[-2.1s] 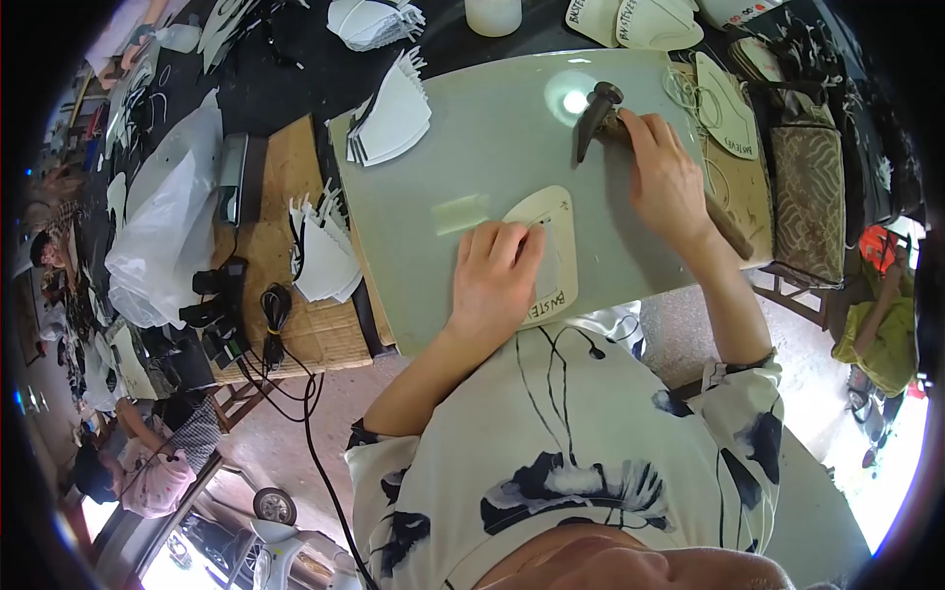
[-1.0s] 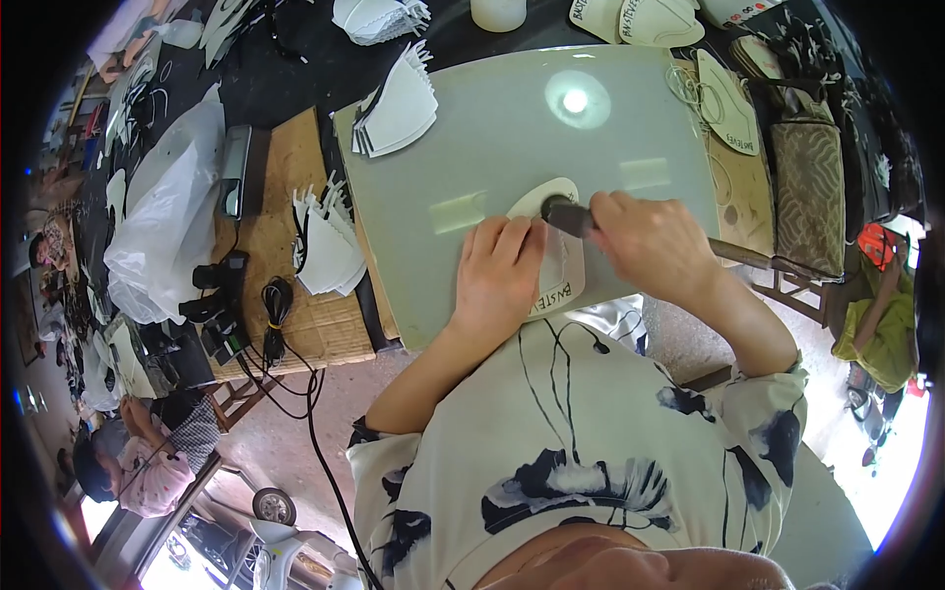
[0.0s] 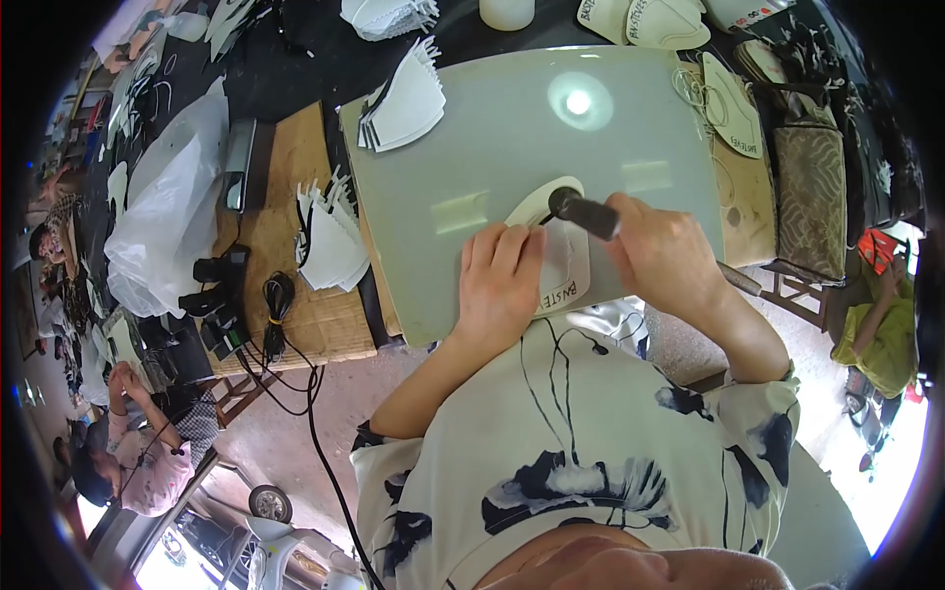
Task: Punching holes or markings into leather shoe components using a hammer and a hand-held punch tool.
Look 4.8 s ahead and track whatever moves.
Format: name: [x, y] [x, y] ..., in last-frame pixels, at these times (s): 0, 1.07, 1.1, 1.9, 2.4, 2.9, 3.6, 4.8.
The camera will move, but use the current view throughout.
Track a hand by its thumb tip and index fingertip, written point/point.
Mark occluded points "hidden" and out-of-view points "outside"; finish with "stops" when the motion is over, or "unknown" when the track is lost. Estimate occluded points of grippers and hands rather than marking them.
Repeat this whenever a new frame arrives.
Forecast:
wooden-handled hammer: [642, 236] [630, 243] [630, 243] [639, 223] [621, 232] [618, 240] [619, 248] [607, 255]
left hand: [528, 259]/[536, 232] [523, 258]/[531, 233] [522, 257]/[529, 232] [520, 264]/[538, 238] [522, 260]/[536, 235] [518, 255]/[523, 234] [513, 265]/[515, 247] [504, 290]/[504, 271]
right hand: [592, 235]/[623, 226] [582, 244]/[610, 240] [584, 243]/[611, 239] [589, 229]/[615, 226] [574, 229]/[609, 228] [576, 243]/[603, 234] [583, 251]/[604, 237] [572, 269]/[587, 253]

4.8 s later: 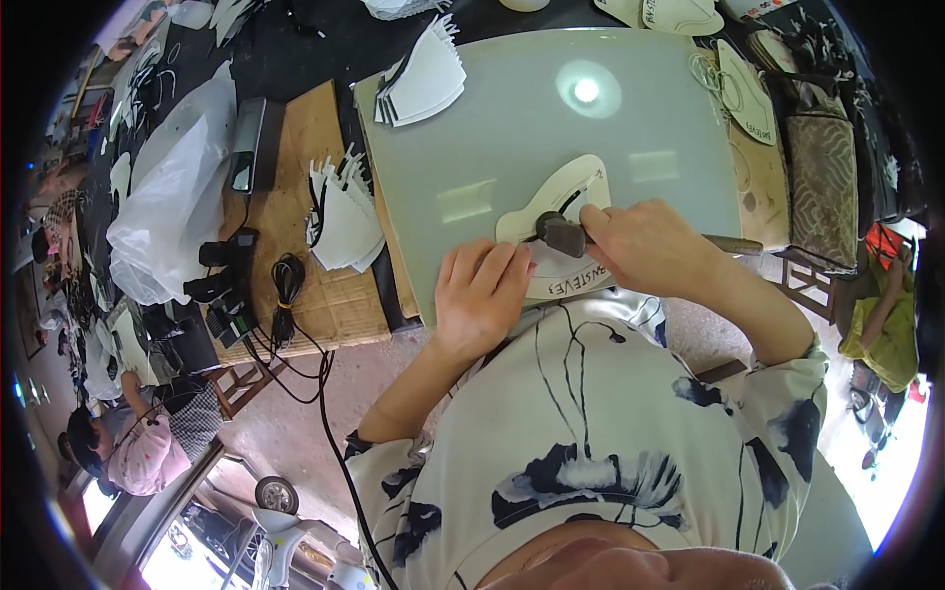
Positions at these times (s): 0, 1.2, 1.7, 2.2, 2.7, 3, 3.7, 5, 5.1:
wooden-handled hammer: [628, 236] [610, 246] [601, 215] [641, 206] [642, 214] [642, 215] [669, 132] [661, 132] [661, 132]
cream lettered shoe template: [561, 233] [547, 224] [543, 220] [547, 221] [546, 223] [546, 223] [534, 239] stops
white leather piece with black trim: [561, 245] [546, 238] [545, 234] [553, 230] [550, 230] [560, 238] [537, 246] stops
left hand: [523, 271]/[524, 250] [513, 265]/[511, 253] [515, 265]/[515, 245] [536, 202]/[533, 191] [522, 187]/[521, 188] [536, 200]/[531, 197] [524, 248]/[527, 200] [510, 228]/[517, 220] [520, 222]/[520, 215]
right hand: [592, 249]/[608, 233] [560, 251]/[581, 240] [553, 219]/[579, 211] [600, 208]/[624, 200] [609, 216]/[622, 201] [593, 213]/[625, 209] [650, 131]/[662, 119] [590, 260]/[570, 240] [589, 257]/[567, 235]

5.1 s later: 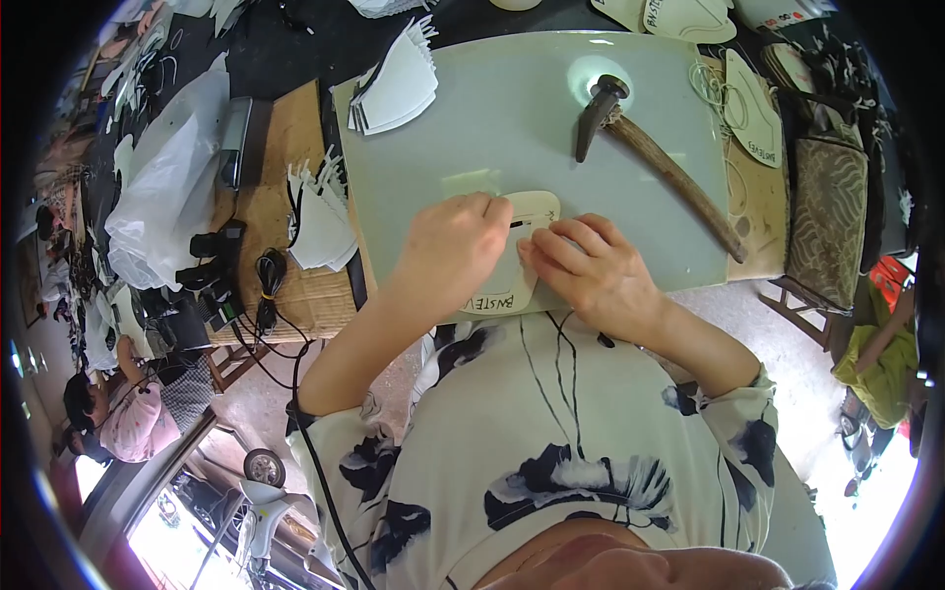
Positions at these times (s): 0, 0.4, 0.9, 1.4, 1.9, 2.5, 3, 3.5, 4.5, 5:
wooden-handled hammer: [645, 149] [645, 149] [645, 149] [645, 149] [665, 139] [588, 233] [577, 253] [589, 216] [643, 170] [643, 170]
cream lettered shoe template: [496, 252] [495, 253] [490, 249] [487, 243] [481, 259] [475, 260] [475, 262] [469, 256] [477, 248] [461, 215]
white leather piece with black trim: [503, 265] [507, 271] [504, 264] [507, 261] [493, 260] [494, 259] [491, 261] [491, 255] [494, 245] [300, 240]
left hand: [488, 233]/[487, 227] [490, 230]/[489, 230] [488, 270]/[502, 237] [491, 271]/[508, 235] [459, 272]/[463, 248] [468, 278]/[469, 259] [468, 273]/[466, 257] [472, 241]/[459, 228] [464, 236]/[461, 224] [302, 221]/[276, 218]
right hand: [558, 274]/[534, 250] [557, 275]/[533, 252] [562, 272]/[523, 233] [570, 258]/[530, 224] [640, 128]/[637, 80] [536, 234]/[552, 207] [520, 249]/[543, 229] [540, 221]/[545, 202] [527, 268]/[531, 196] [518, 237]/[533, 172]

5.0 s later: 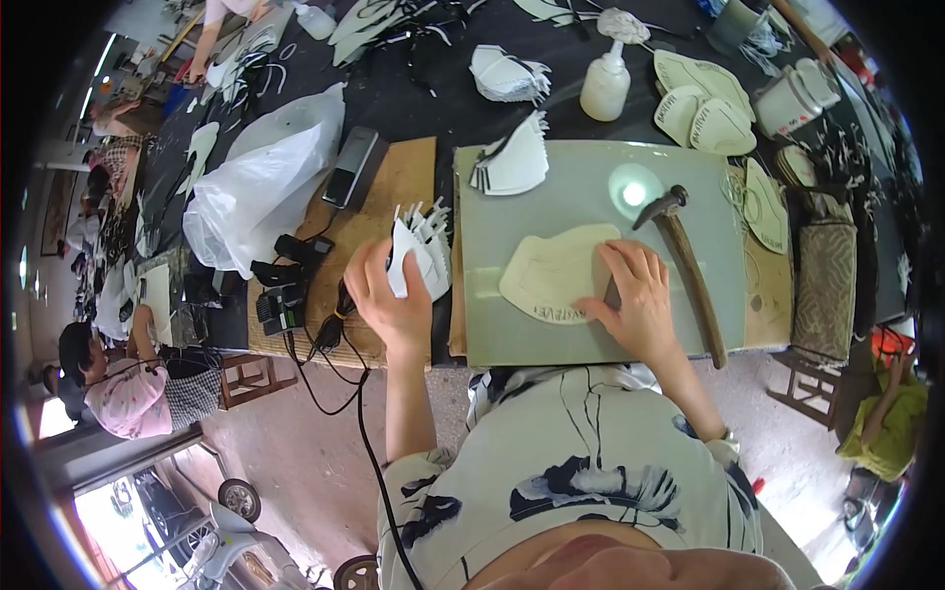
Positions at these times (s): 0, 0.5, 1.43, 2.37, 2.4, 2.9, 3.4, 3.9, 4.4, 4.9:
cream lettered shoe template: [563, 274] [563, 274] [563, 274] [576, 261] [583, 261] stops
white leather piece with black trim: [514, 159] [516, 145] [419, 120] [550, 258] [558, 265] [587, 263] [584, 264] [579, 270] stops
left hand: [408, 250]/[388, 238] [504, 157]/[495, 145] [403, 137]/[403, 131] [544, 246]/[536, 233] [553, 260]/[546, 241] [584, 277]/[575, 234] [582, 277]/[570, 239] [554, 271]/[538, 233] [554, 271]/[548, 245] [543, 262]/[533, 236]
right hand: [585, 304]/[606, 250] [595, 285]/[609, 242] [513, 145]/[510, 149] [597, 329]/[592, 306] [602, 331]/[597, 307] [619, 331]/[615, 312] [615, 329]/[610, 302] [616, 324]/[602, 294] stops

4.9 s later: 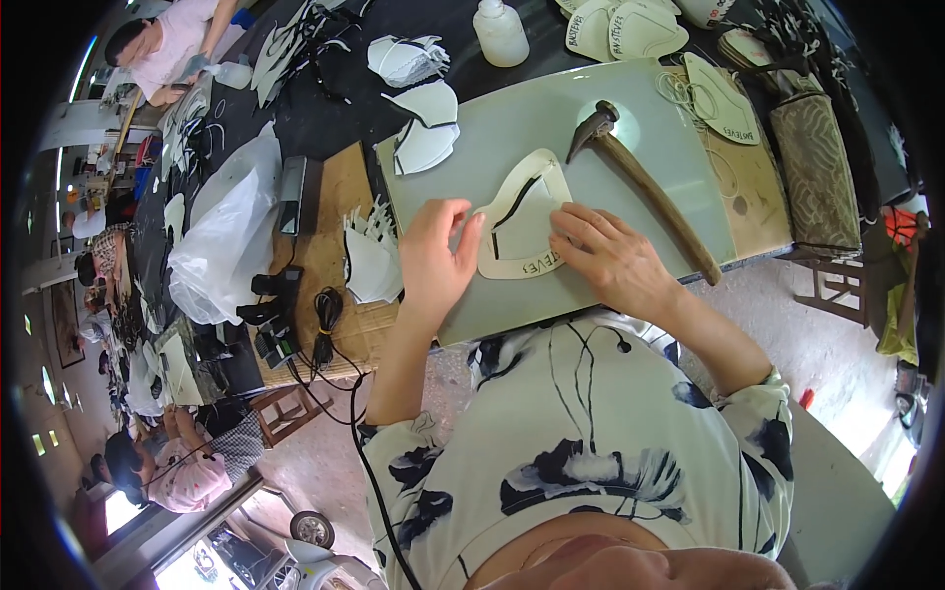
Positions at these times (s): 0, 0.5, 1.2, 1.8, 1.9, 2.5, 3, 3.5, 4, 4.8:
wooden-handled hammer: [636, 174] [636, 174] [636, 174] [636, 168] [636, 168] [636, 200] [626, 221] [619, 213] stops
cream lettered shoe template: [524, 218] [525, 213] [527, 236] [531, 246] stops
white leather piece with black trim: [524, 224] [528, 217] [529, 241] [538, 244] [538, 244] [542, 253] [544, 256] [535, 256] [530, 248] [530, 248]
white leather piece with black trim: hidden hidden hidden hidden hidden hidden hidden [237, 372] [237, 372] [346, 246]
left hand: [485, 225]/[465, 203] [565, 265]/[549, 206] [524, 297]/[497, 238] [532, 216]/[527, 211] [532, 216]/[528, 212] [533, 238]/[544, 225] [533, 244]/[545, 224] [530, 258]/[537, 243] [354, 416]/[357, 424] [342, 263]/[323, 226]
right hand: [579, 259]/[561, 238] [578, 237]/[564, 210] [573, 275]/[553, 224] [626, 183]/[623, 134] [627, 181]/[623, 133] [604, 203]/[621, 196] [590, 222]/[613, 213] [592, 222]/[615, 213] [602, 203]/[616, 196] [596, 211]/[609, 202]

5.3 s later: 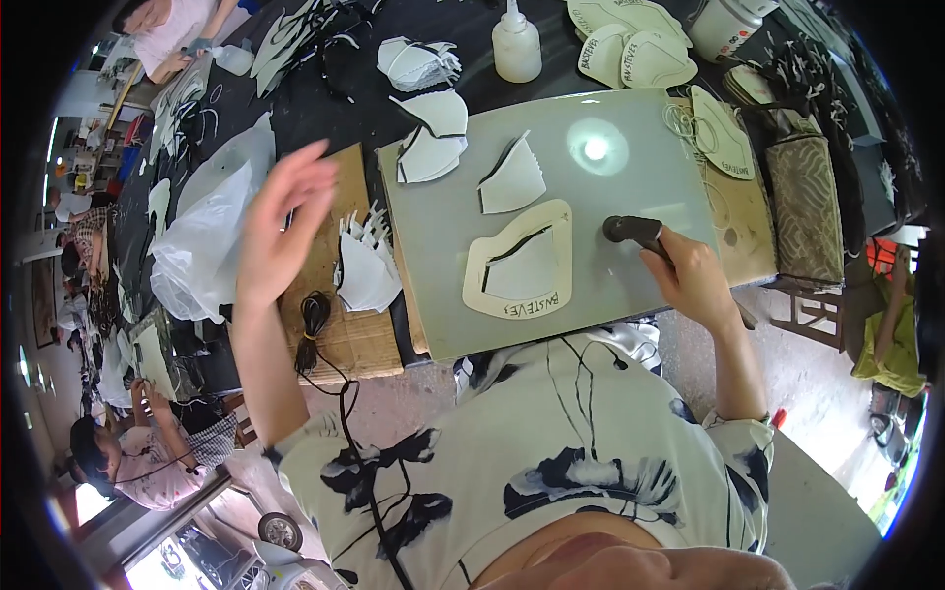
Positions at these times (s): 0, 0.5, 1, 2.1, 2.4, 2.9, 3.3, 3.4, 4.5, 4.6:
wooden-handled hammer: [667, 258] [620, 223] [625, 235] [618, 242] [616, 245] [613, 247] [615, 231] [614, 230] [612, 253] [613, 255]
left hand: [323, 201]/[319, 157] [415, 424]/[418, 429] [513, 270]/[520, 243] [520, 279]/[526, 246] [520, 278]/[527, 245] [515, 280]/[524, 250] [512, 270]/[517, 250] [517, 262]/[516, 245] [518, 279]/[522, 252] [518, 279]/[521, 252]
right hand: [643, 254]/[654, 250] [582, 224]/[605, 221] [595, 236]/[616, 231] [583, 246]/[605, 237] [577, 252]/[600, 243] [572, 252]/[595, 243] [578, 235]/[601, 229] [575, 229]/[599, 223] [580, 262]/[600, 253] [574, 259]/[600, 251]

